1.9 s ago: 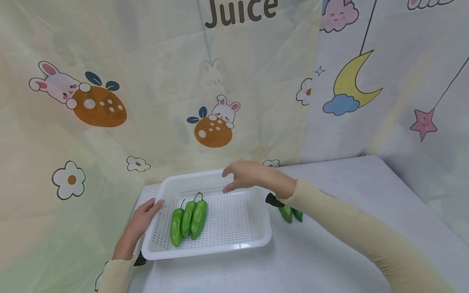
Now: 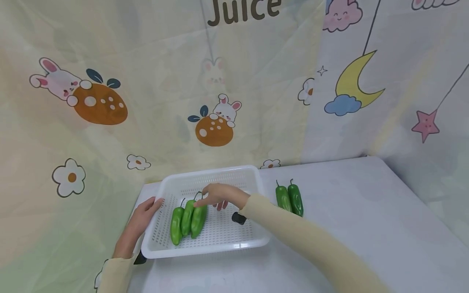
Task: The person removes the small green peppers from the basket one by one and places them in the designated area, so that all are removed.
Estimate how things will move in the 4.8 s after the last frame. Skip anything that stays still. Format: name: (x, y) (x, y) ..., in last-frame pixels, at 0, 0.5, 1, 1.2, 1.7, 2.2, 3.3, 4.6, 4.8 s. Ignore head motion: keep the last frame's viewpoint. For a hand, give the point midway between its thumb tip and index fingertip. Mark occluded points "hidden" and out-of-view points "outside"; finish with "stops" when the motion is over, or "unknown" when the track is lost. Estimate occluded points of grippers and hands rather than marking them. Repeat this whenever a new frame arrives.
small green pepper: (199, 219) (199, 219) (198, 219) (198, 220) (199, 222) (200, 222) (204, 219) (213, 216) (215, 215)
right hand: (200, 202) (200, 207) (201, 208) (201, 209) (200, 210) (200, 209) (203, 206) (211, 201) (214, 200)

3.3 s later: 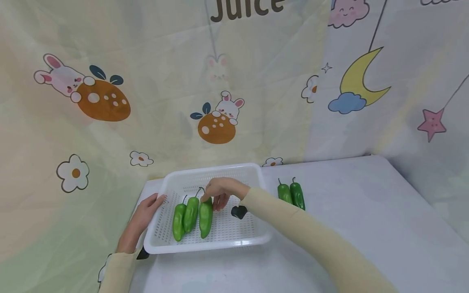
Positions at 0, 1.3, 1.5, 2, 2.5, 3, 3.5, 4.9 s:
small green pepper: (206, 216) (214, 214) (217, 212) (228, 209) (239, 205) (251, 203) (263, 203) (300, 203)
right hand: (205, 204) (213, 199) (216, 197) (226, 194) (237, 189) (248, 185) (260, 185) (298, 185)

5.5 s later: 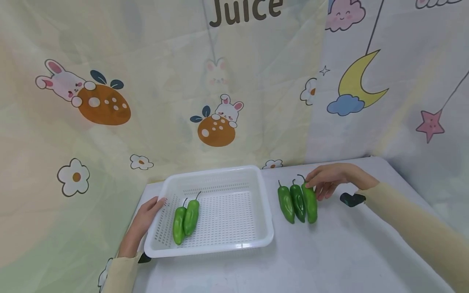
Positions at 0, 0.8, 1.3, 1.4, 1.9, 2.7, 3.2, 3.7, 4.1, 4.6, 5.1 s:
right hand: (308, 186) (308, 190) (307, 189) (306, 189) (305, 189) (307, 183) (304, 180) (296, 178) (287, 176) (277, 173) (264, 172)

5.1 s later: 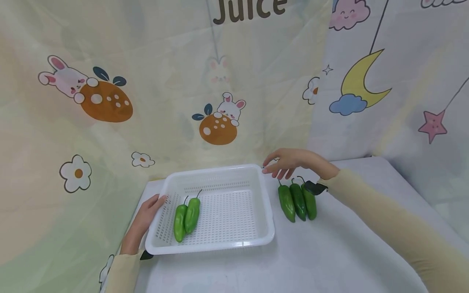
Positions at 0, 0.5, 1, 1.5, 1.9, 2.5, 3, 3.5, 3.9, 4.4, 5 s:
right hand: (266, 171) (250, 172) (234, 178) (224, 182) (221, 186) (216, 193) (209, 195) (205, 199) (200, 201) (194, 202) (191, 204)

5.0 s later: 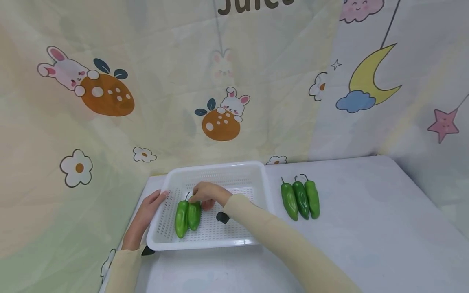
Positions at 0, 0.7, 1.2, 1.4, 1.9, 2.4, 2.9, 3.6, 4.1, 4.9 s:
small green pepper: (194, 214) (194, 215) (195, 215) (196, 213) (204, 205) (215, 199) (231, 191) (256, 185) (276, 185) (301, 191)
right hand: (193, 200) (193, 204) (193, 204) (194, 201) (201, 194) (211, 187) (226, 176) (253, 169) (273, 168) (297, 175)

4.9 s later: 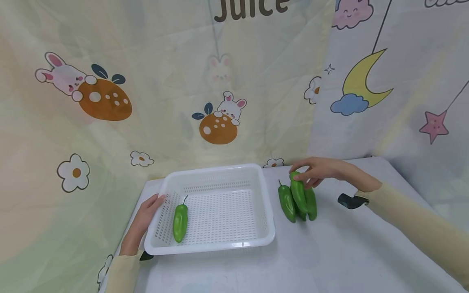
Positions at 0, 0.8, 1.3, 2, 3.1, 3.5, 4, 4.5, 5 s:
small green pepper: (298, 193) (321, 199) stops
right hand: (294, 177) (318, 185) (318, 186) (318, 186) (319, 185) (321, 183) (317, 178) (302, 176) (284, 171)

